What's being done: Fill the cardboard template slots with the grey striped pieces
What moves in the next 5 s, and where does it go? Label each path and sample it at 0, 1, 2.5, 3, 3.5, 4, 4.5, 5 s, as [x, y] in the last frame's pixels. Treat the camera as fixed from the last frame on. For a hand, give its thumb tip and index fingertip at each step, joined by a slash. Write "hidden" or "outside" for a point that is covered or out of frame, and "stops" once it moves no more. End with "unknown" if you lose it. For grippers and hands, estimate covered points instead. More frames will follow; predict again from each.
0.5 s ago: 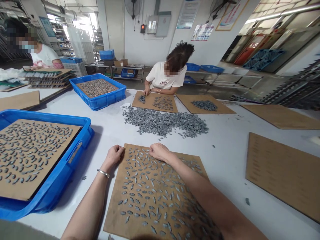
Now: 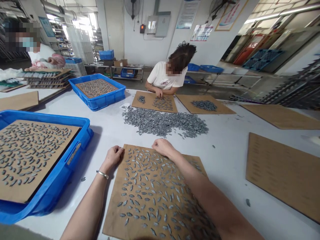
grey striped piece: [159, 138] [159, 138] [159, 138] [159, 138] [159, 138] [158, 137] [183, 149] [181, 150]
grey striped piece: hidden [176, 140] hidden [170, 152] [170, 153] hidden hidden hidden
right hand: [155, 146]/[155, 149] [178, 142]/[174, 141] unknown

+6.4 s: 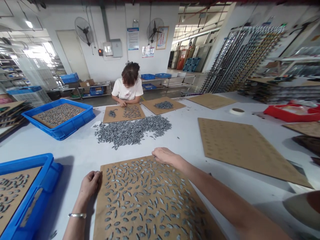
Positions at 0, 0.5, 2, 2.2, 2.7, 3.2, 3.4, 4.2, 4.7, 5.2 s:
grey striped piece: hidden hidden hidden hidden [151, 136] [152, 135] [157, 148] [160, 155] hidden hidden
grey striped piece: hidden hidden hidden hidden hidden hidden hidden hidden [156, 137] [163, 141]
right hand: [157, 158]/[156, 159] [158, 159]/[155, 161] [153, 158]/[152, 159] [154, 158]/[153, 159] [154, 141]/[153, 142] [154, 140]/[152, 139] [159, 148]/[156, 148] [163, 156]/[160, 157] [159, 139]/[157, 140] [164, 142]/[162, 142]

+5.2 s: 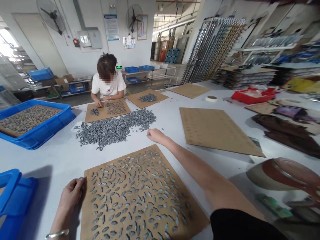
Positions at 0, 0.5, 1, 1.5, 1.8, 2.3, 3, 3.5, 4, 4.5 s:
grey striped piece: [147, 135] [161, 154] [161, 155] [159, 158] hidden hidden hidden hidden hidden hidden
right hand: [149, 136]/[147, 137] [163, 158]/[159, 158] [163, 157]/[160, 157] [162, 158]/[159, 159] [160, 160]/[158, 162] [160, 159]/[160, 162] [163, 163]/[162, 165] [160, 159]/[159, 161] [162, 156]/[161, 158] [165, 159]/[163, 160]

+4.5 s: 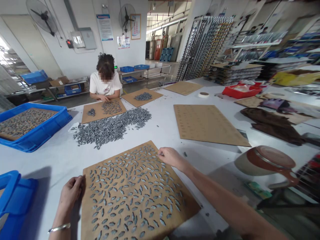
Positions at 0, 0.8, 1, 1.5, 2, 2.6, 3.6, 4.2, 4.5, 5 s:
left hand: [85, 176]/[82, 184] [85, 176]/[82, 182] [84, 178]/[82, 183] [73, 200]/[73, 202] [73, 202]/[74, 203] [73, 201]/[74, 202] [74, 201]/[76, 203] [74, 201]/[76, 203] [74, 201]/[76, 203] [77, 203]/[78, 205]
right hand: [161, 155]/[159, 156] [174, 156]/[172, 159] [180, 166]/[179, 169] [160, 180]/[159, 181] [157, 177]/[156, 179] [158, 173]/[158, 176] [149, 170]/[150, 173] [145, 173]/[146, 174] [145, 171]/[147, 172] [172, 168]/[172, 170]

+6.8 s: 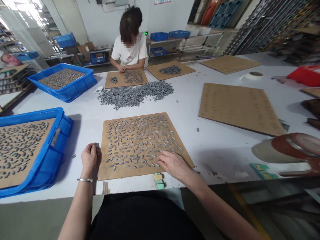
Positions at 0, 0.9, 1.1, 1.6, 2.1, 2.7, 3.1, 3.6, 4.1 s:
right hand: [160, 160]/[158, 163] [160, 164]/[160, 169] [158, 162]/[158, 167] [172, 163]/[169, 166] [162, 162]/[161, 165] [143, 165]/[143, 170] [149, 159]/[149, 164] [142, 159]/[142, 163] [149, 150]/[149, 153]

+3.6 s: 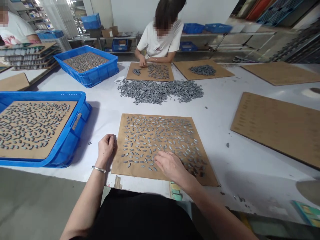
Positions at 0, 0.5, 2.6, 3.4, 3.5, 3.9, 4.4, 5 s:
left hand: [113, 138]/[115, 138] [113, 138]/[115, 139] [105, 145]/[107, 145] [110, 160]/[112, 159] [107, 160]/[109, 159] stops
right hand: [157, 160]/[156, 164] [167, 153]/[165, 155] [153, 125]/[150, 124] [142, 167]/[139, 171] unknown

